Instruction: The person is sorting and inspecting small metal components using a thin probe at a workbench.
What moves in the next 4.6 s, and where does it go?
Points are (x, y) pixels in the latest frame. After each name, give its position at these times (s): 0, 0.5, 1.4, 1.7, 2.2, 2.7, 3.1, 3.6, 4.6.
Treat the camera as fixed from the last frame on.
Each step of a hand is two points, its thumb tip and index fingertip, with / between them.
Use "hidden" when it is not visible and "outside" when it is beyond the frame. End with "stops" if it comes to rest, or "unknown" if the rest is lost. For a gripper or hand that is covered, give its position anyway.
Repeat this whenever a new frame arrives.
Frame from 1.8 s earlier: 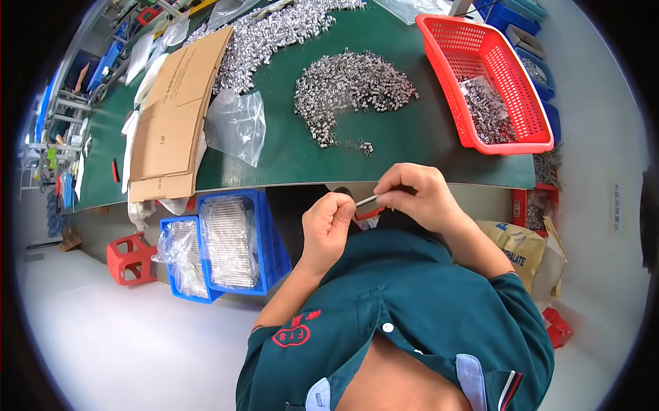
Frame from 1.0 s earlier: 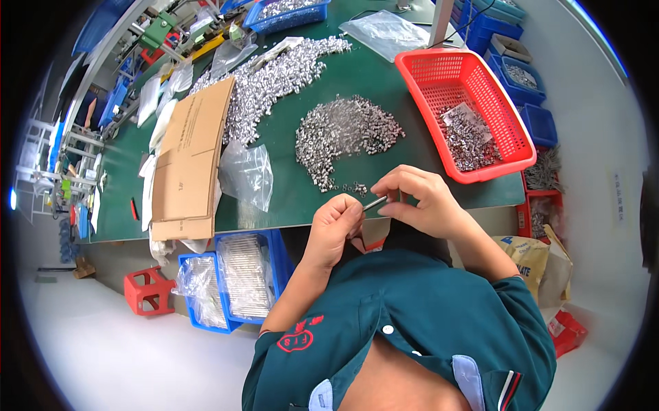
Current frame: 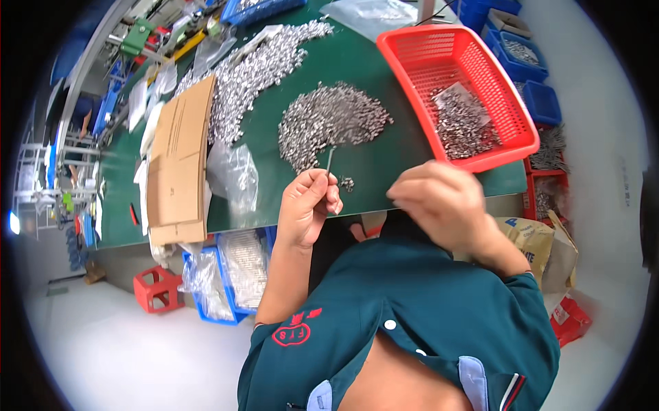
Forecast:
thin metal probe: (329, 161) (313, 204) (318, 205) (319, 205) (322, 206) (326, 205) (334, 208) (341, 216) (329, 208)
left hand: (320, 176)/(330, 181) (307, 214)/(314, 217) unknown
right hand: (403, 199)/(404, 191) (363, 184)/(354, 180) (367, 180)/(364, 174) (365, 174)/(363, 171) (371, 174)/(369, 169) (374, 176)/(371, 170) (364, 181)/(364, 176) (350, 211)/(346, 205) (344, 180)/(341, 175)

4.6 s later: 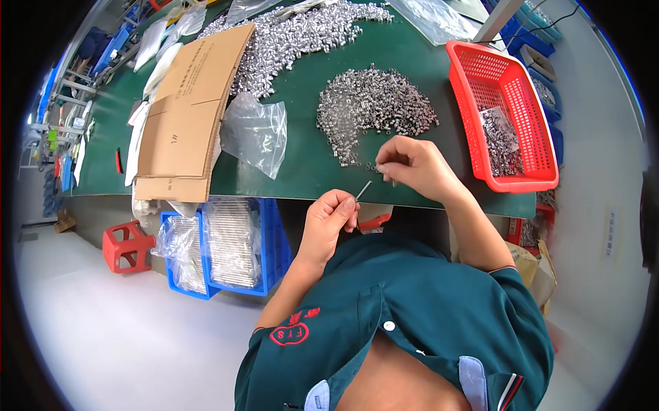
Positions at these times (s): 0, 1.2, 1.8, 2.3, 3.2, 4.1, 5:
thin metal probe: (362, 191) (380, 209) (382, 195) (367, 189) (378, 201) stops
left hand: (351, 199)/(355, 207) (367, 210)/(368, 216) (367, 202)/(368, 211) (354, 197)/(358, 206) (368, 206)/(367, 213) stops
right hand: (386, 166)/(384, 160) (400, 205)/(404, 197) (405, 188)/(399, 169) (402, 170)/(397, 163) (392, 199)/(392, 194) stops

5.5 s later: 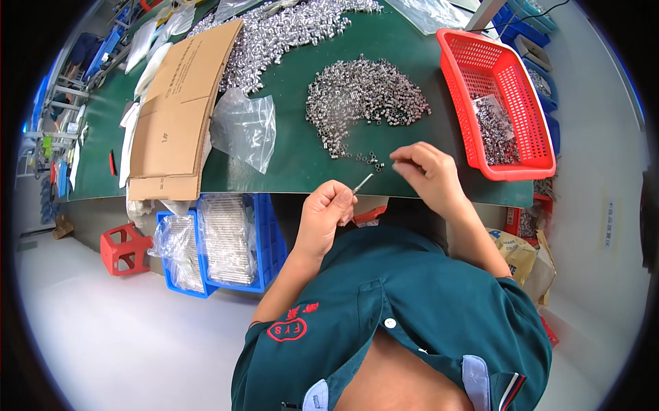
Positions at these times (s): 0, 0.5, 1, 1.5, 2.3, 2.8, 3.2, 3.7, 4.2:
right hand: (400, 168)/(397, 158) (392, 166)/(387, 161) (398, 161)/(396, 155) (381, 179)/(379, 175) (398, 168)/(393, 159) (399, 163)/(384, 160) (405, 162)/(396, 153) stops

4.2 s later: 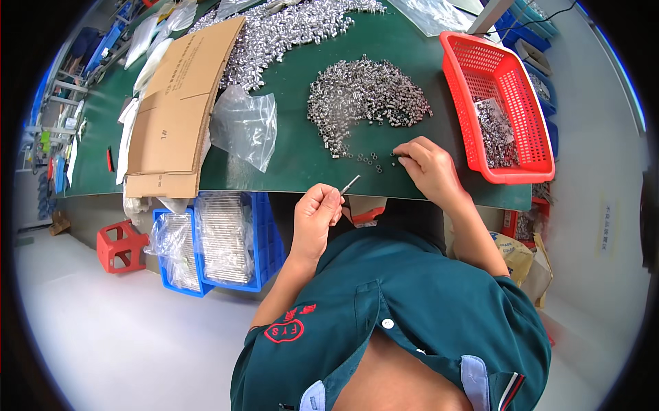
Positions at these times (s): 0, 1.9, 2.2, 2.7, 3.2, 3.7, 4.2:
thin metal probe: (350, 185) (365, 193) (366, 198) (349, 183) (353, 186) (365, 192) (370, 190)
small metal ring: (394, 164) (375, 187) (369, 196) hidden hidden hidden hidden
small metal ring: (379, 170) (379, 170) (379, 170) (379, 170) (378, 169) (376, 185) (380, 182)
left hand: (335, 191)/(340, 202) (353, 194)/(355, 204) (353, 194)/(356, 207) (334, 187)/(339, 199) (338, 190)/(342, 201) (352, 193)/(354, 206) (359, 196)/(359, 205)
right hand: (406, 160)/(401, 152) (380, 187)/(378, 182) (380, 194)/(378, 187) (395, 175)/(393, 164) (385, 170)/(391, 166) (377, 181)/(378, 181) (380, 184)/(381, 183)

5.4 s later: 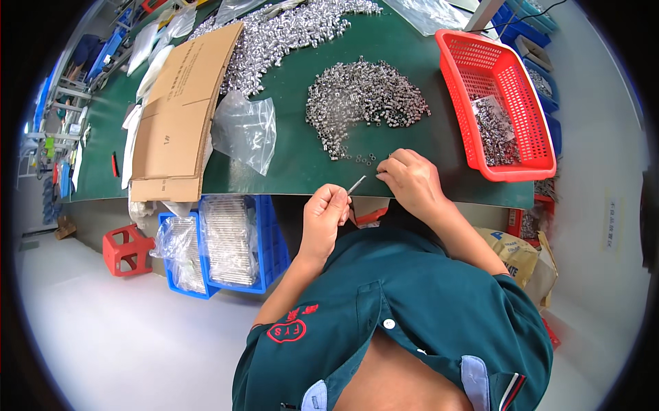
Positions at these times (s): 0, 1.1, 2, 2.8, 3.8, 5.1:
thin metal probe: hidden (365, 189) (366, 190) (390, 177) (382, 130) (356, 182)
small metal ring: (390, 155) (390, 155) (376, 182) hidden hidden hidden
right hand: (385, 175)/(386, 170) (397, 169)/(397, 157) (380, 184)/(376, 179) (404, 184)/(405, 166) (459, 167)/(464, 159) (397, 167)/(398, 161)

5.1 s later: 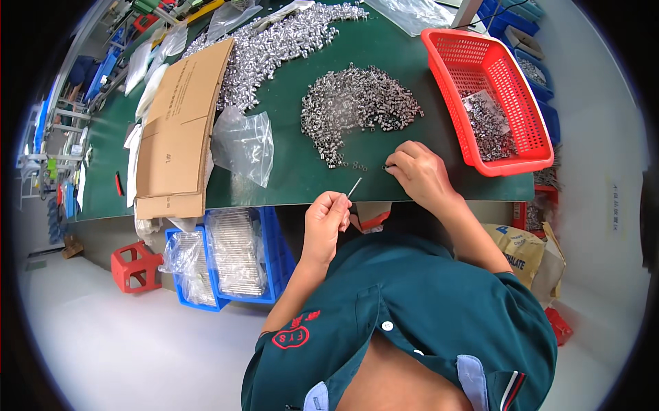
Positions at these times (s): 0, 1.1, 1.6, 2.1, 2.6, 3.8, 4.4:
thin metal probe: (354, 188) (368, 203) (368, 200) (364, 197) (361, 194) stops
small metal ring: hidden (382, 168) (382, 168) (382, 167) (369, 187) hidden hidden
left hand: (343, 196)/(348, 205) (355, 203)/(357, 215) (350, 200)/(354, 214) unknown
right hand: (394, 170)/(394, 164) (382, 192)/(383, 188) (377, 204)/(371, 194) (389, 172)/(387, 163) (373, 188)/(369, 184) (369, 182)/(369, 178) (367, 186)/(365, 183)

